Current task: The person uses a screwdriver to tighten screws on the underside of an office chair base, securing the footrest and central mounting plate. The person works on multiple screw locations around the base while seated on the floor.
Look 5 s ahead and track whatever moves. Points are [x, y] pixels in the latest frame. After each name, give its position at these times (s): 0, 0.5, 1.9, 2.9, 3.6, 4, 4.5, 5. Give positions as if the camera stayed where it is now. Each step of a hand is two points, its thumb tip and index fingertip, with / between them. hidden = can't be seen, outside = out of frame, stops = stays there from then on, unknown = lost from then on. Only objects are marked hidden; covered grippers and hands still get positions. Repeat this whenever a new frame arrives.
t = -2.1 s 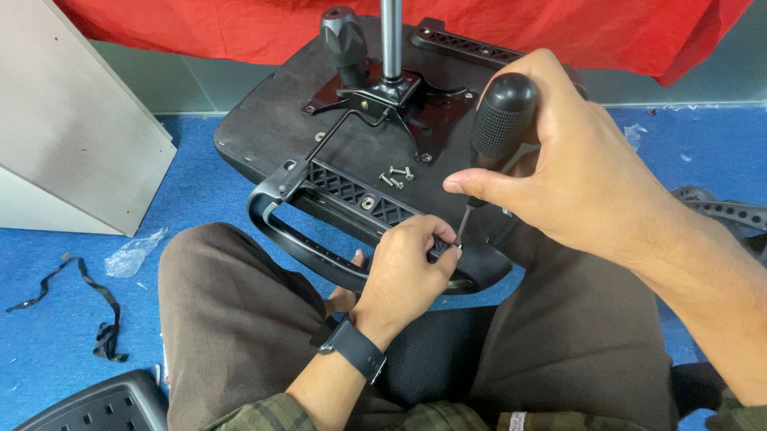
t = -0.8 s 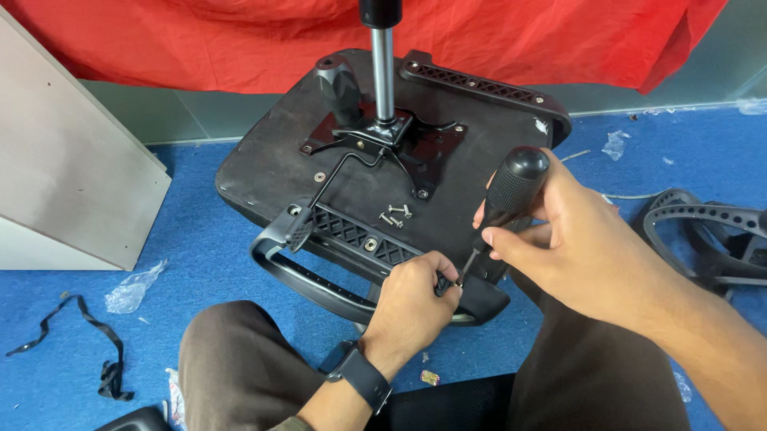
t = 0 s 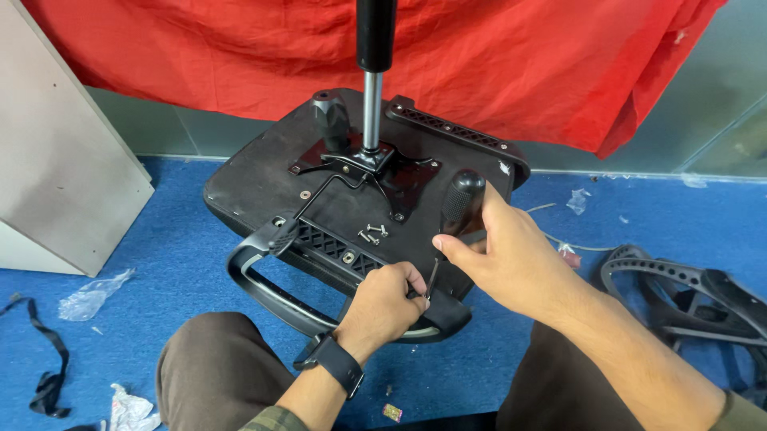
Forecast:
black-handled screwdriver: [454, 221] [470, 216] [478, 221] [451, 223] [442, 234] [451, 224] [458, 213] [561, 189]
left hand: [425, 304]/[417, 294] [425, 298]/[420, 288] [425, 282]/[419, 304] [412, 278]/[408, 292] [416, 276]/[409, 300] [417, 276]/[408, 303] [420, 277]/[410, 315] [422, 290]/[375, 297]
right hand: [443, 243]/[451, 203] [453, 240]/[470, 168] [476, 234]/[495, 157] [435, 249]/[453, 185] [405, 265]/[445, 233] [438, 258]/[424, 238] [440, 244]/[445, 226] [536, 216]/[533, 213]

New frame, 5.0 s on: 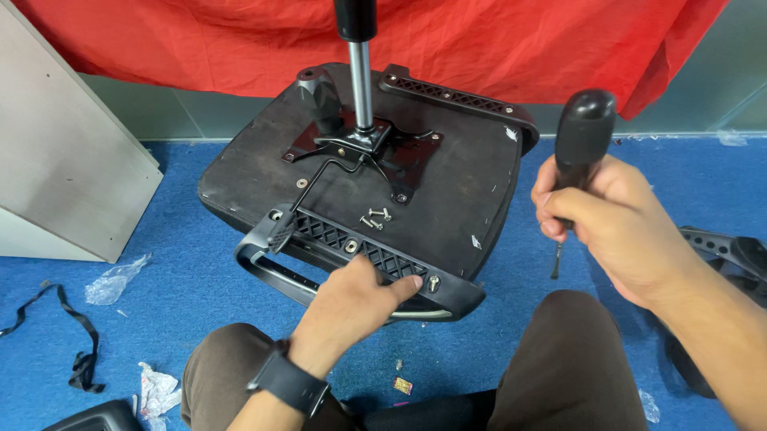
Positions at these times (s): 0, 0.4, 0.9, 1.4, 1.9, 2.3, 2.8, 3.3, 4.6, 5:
black-handled screwdriver: [574, 168] hidden hidden hidden [531, 183] [496, 199] [505, 181] [479, 188] [444, 205] [455, 205]
handful of silver bolts: hidden [456, 270] [530, 300] [564, 291] hidden hidden hidden hidden hidden hidden
left hand: [421, 280]/[373, 287] [622, 406]/[653, 123] [712, 179]/[678, 125] [734, 167]/[755, 127] [396, 251]/[412, 280] [379, 306]/[360, 333] [411, 309]/[386, 326] [437, 289]/[424, 278] [433, 294]/[425, 279] [434, 297]/[426, 284]
right hand: [544, 199]/[541, 195] [509, 223]/[505, 216] [546, 168]/[541, 159] [568, 168]/[560, 163] [512, 211]/[502, 203] [479, 231]/[481, 203] [482, 209]/[545, 90] [453, 215]/[507, 111] [437, 248]/[426, 223] [418, 248]/[435, 239]

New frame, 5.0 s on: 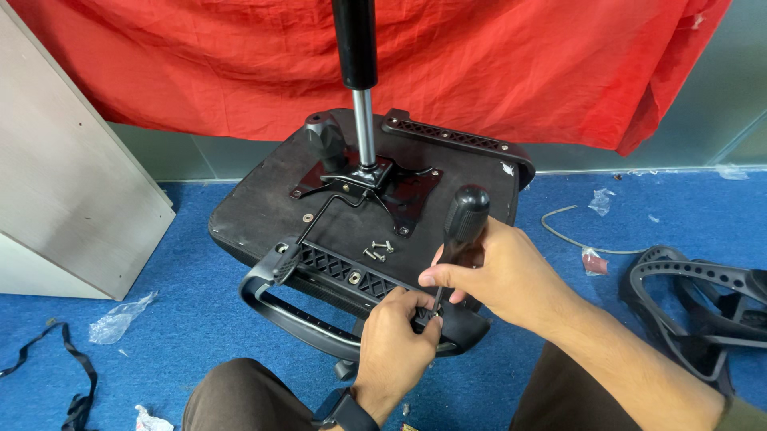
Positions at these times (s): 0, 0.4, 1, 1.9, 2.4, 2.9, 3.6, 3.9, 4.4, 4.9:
black-handled screwdriver: [458, 235] [454, 235] [446, 235] [436, 236] [429, 240] [423, 234] [419, 233] [416, 230] [421, 227] [456, 221]
right hand: [423, 275]/[439, 266] [438, 278]/[435, 254] [420, 271]/[419, 260] [421, 273]/[412, 249] [417, 284]/[419, 258] [417, 268]/[407, 262] [410, 271]/[403, 261] [426, 274]/[421, 269] [420, 265]/[404, 255] [426, 257]/[435, 234]

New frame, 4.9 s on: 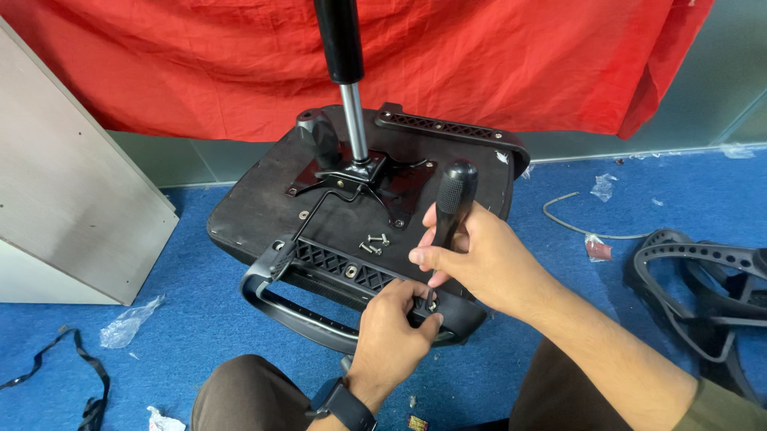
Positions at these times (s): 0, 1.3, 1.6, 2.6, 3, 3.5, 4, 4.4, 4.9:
black-handled screwdriver: [448, 215] [453, 220] [452, 221] [435, 228] [436, 224] [424, 251] [434, 223] [439, 227] [432, 227]
left hand: [440, 323]/[426, 298] [435, 317]/[421, 305] [433, 315]/[424, 303] [431, 317]/[425, 303] [432, 318]/[427, 303] [424, 322]/[424, 300] [438, 305]/[428, 299] [434, 317]/[427, 298] [439, 319]/[425, 297]
right hand: [420, 253]/[429, 230] [438, 254]/[433, 242] [435, 254]/[430, 241] [426, 272]/[420, 261] [413, 269]/[415, 243] [410, 293]/[424, 269] [413, 249]/[411, 239] [414, 267]/[426, 249] [415, 261]/[415, 248]

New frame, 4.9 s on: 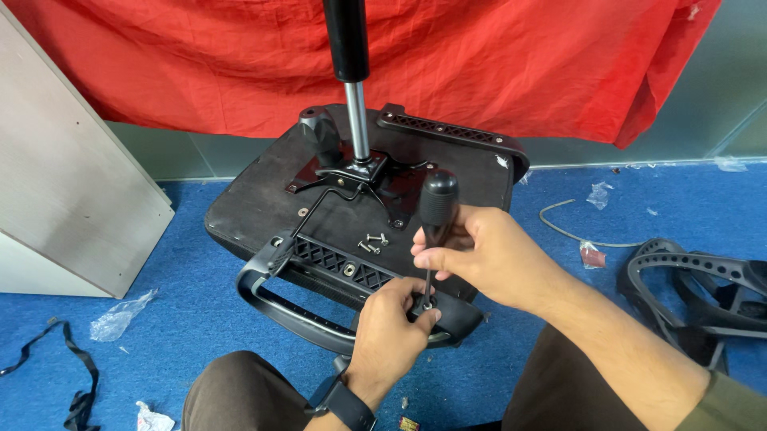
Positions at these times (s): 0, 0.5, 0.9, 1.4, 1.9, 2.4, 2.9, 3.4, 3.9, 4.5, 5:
black-handled screwdriver: [435, 223] [424, 224] [434, 224] [430, 234] [421, 227] [415, 227] [418, 230] [413, 229] [400, 227] [420, 228] [410, 247]
left hand: [438, 316]/[425, 294] [432, 304]/[423, 294] [435, 316]/[426, 297] [434, 316]/[421, 301] [432, 310]/[422, 299] [432, 307]/[420, 299] [430, 308]/[417, 302] [425, 307]/[419, 302] [429, 309]/[422, 301] [429, 303]/[417, 300] [434, 309]/[420, 302]
right hand: [418, 256]/[418, 243] [420, 255]/[405, 241] [413, 261]/[422, 238] [412, 279]/[420, 256] [418, 269]/[414, 257] [418, 267]/[397, 251] [411, 268]/[397, 248] [402, 273]/[413, 255] [406, 262]/[394, 255] [409, 263]/[397, 251] [399, 286]/[420, 265]

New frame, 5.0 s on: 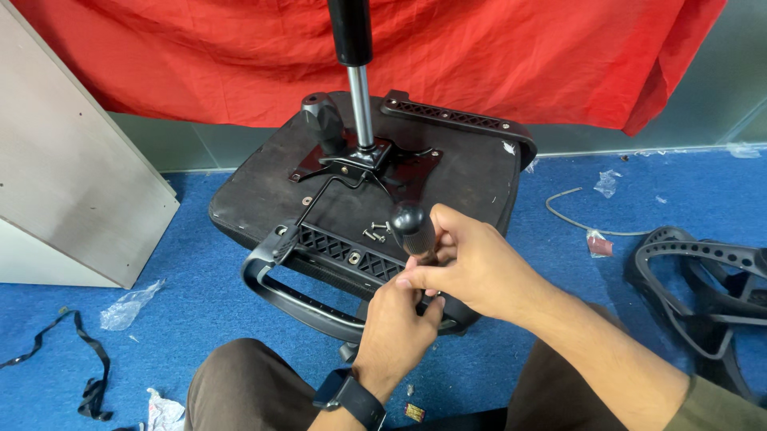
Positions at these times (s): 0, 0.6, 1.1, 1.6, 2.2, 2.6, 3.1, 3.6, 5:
black-handled screwdriver: [416, 239] [423, 215] [430, 213] [458, 211] [462, 212] [467, 209] [443, 214] [444, 219] [445, 222]
right hand: [405, 279]/[426, 257] [418, 262]/[418, 241] [426, 250]/[410, 239] [421, 245]/[428, 233] [423, 250]/[442, 253] [440, 246]/[435, 236] [409, 255]/[441, 241] [429, 269]/[445, 254] [436, 256]/[434, 250]

